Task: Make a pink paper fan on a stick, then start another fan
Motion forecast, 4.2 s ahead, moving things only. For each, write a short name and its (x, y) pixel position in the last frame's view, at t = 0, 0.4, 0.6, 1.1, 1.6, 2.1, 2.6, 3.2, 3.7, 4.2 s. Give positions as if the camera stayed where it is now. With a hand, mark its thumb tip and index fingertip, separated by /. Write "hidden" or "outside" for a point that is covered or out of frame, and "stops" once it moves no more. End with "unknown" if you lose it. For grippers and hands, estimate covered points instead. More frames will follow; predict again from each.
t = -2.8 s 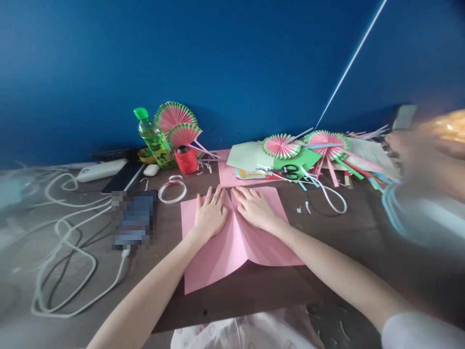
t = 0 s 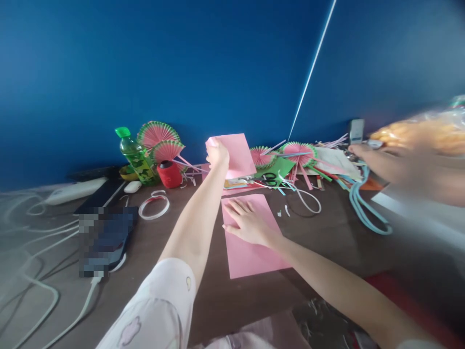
pink paper half-sheet: (234, 156) (262, 185) (263, 187) (256, 173) (236, 159) (233, 168) stops
pink paper half-sheet: (254, 238) (254, 238) (254, 238) (254, 238) (254, 238) (230, 246) (218, 232) stops
left hand: (220, 140)/(214, 144) (244, 166)/(241, 155) (244, 181)/(243, 173) (234, 169)/(231, 165) (228, 169)/(213, 158) (218, 221)/(219, 204) (203, 209)/(201, 205) (198, 209)/(201, 207) stops
right hand: (224, 226)/(224, 206) (225, 226)/(225, 206) (225, 226)/(225, 205) (225, 226)/(225, 205) (224, 225)/(222, 208) (223, 219)/(224, 203) (229, 198)/(229, 193) (233, 197)/(234, 197) stops

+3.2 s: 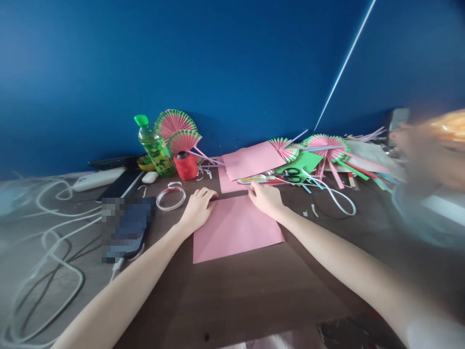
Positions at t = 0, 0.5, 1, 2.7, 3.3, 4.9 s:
green paper sheet: (302, 165) (302, 165) (302, 165) hidden (299, 156) (237, 180)
left hand: (215, 202)/(218, 200) (213, 203)/(217, 200) (215, 202)/(218, 200) (215, 203)/(217, 200) (215, 204)/(217, 200) (222, 193)/(224, 181)

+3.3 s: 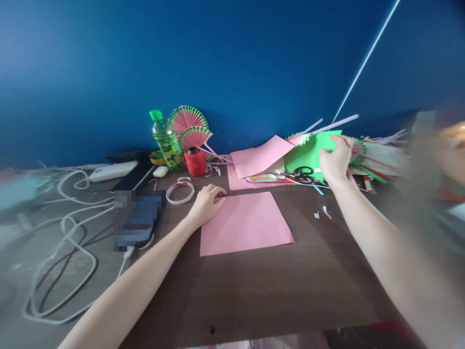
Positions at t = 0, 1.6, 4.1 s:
green paper sheet: (312, 155) (246, 175) (237, 191)
black-handled scissors: (299, 174) hidden (288, 172)
left hand: (223, 199)/(225, 196) (232, 187)/(233, 176) (221, 192)/(220, 186)
right hand: (324, 151)/(326, 137) (266, 162)/(259, 147) (293, 175)/(283, 170)

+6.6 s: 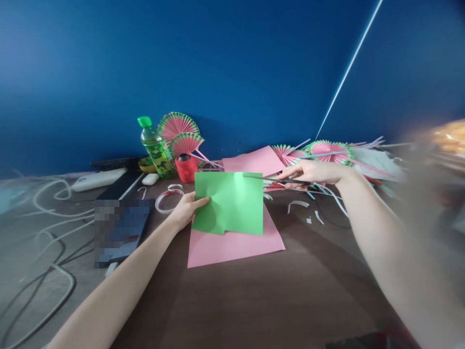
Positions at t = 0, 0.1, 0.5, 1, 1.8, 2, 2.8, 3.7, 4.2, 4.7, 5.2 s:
green paper sheet: (229, 203) (230, 204) (232, 208) (232, 207) (232, 207) (233, 207) (234, 214) (234, 213) (238, 220) stops
black-handled scissors: (278, 180) (278, 180) (271, 183) (270, 184) (270, 185) (270, 185) (258, 188) (257, 188) (249, 191) stops
left hand: (212, 200)/(213, 196) (213, 201)/(213, 196) (214, 202)/(215, 199) (214, 202)/(215, 200) (214, 202)/(216, 200) (215, 202)/(216, 200) (217, 205)/(217, 203) (218, 205)/(218, 203) (221, 210)/(221, 210) (221, 210)/(221, 211) (219, 203)/(220, 210)
right hand: (285, 187)/(270, 179) (285, 186)/(270, 179) (276, 192)/(262, 185) (274, 191)/(260, 183) (272, 194)/(258, 186) (273, 194)/(258, 186) (261, 197)/(251, 192) (258, 196)/(248, 190) (250, 199)/(240, 193) stops

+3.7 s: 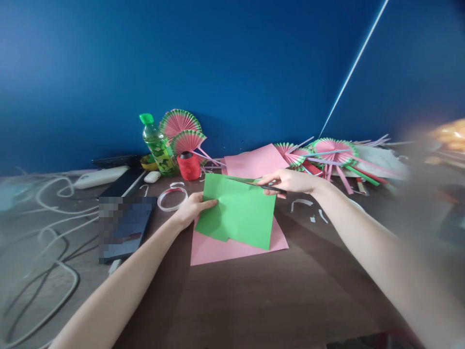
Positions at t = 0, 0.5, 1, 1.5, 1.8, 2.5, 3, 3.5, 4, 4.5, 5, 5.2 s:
green paper sheet: (237, 210) (241, 218) (242, 220) (240, 221) (241, 226) (241, 228) (241, 228) (225, 191) (214, 183) (219, 183) (224, 184) (223, 185)
black-handled scissors: (260, 186) (252, 188) (251, 189) (250, 190) (246, 192) (247, 192) (247, 192) (270, 165) (264, 204) (261, 202) (255, 206) (255, 207)
left hand: (220, 203)/(220, 200) (224, 208)/(223, 208) (224, 208)/(223, 208) (222, 201)/(223, 208) (224, 203)/(223, 209) (223, 203)/(224, 209) (223, 203)/(224, 208) (203, 186)/(207, 182) (196, 178)/(200, 173) (201, 177)/(204, 173) (204, 179)/(208, 172) (205, 179)/(208, 173)
right hand: (262, 194)/(251, 188) (254, 197)/(242, 191) (255, 198)/(243, 191) (253, 199)/(242, 192) (246, 201)/(237, 194) (247, 199)/(238, 195) (245, 199)/(238, 195) (273, 173)/(262, 173) (269, 211)/(261, 212) (265, 210)/(257, 209) (260, 214)/(251, 212) (260, 215)/(250, 213)

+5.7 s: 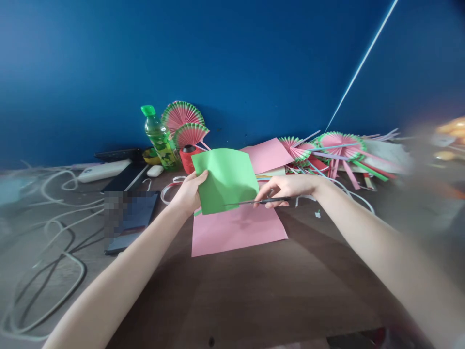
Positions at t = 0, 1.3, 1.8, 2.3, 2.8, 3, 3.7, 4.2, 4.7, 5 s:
green paper sheet: (226, 179) (228, 182) (230, 183) (201, 167) (197, 164) (196, 164) (199, 165) (197, 164) (204, 181) (215, 187)
black-handled scissors: (259, 202) (259, 205) (259, 205) (259, 201) (237, 197) (235, 197) (235, 197) (237, 196) (255, 211) (258, 211)
left hand: (209, 173)/(212, 168) (211, 175)/(215, 172) (213, 175)/(217, 173) (187, 165)/(188, 161) (181, 162)/(183, 156) (182, 163)/(183, 155) (183, 163)/(184, 155) (181, 165)/(181, 157) (187, 177)/(174, 160) (210, 183)/(217, 179)
right hand: (265, 209)/(254, 207) (268, 210)/(255, 209) (267, 210)/(257, 210) (259, 207)/(254, 208) (235, 204)/(233, 206) (233, 204)/(231, 205) (232, 207)/(231, 205) (235, 206)/(232, 204) (271, 217)/(255, 210) (275, 217)/(257, 210)

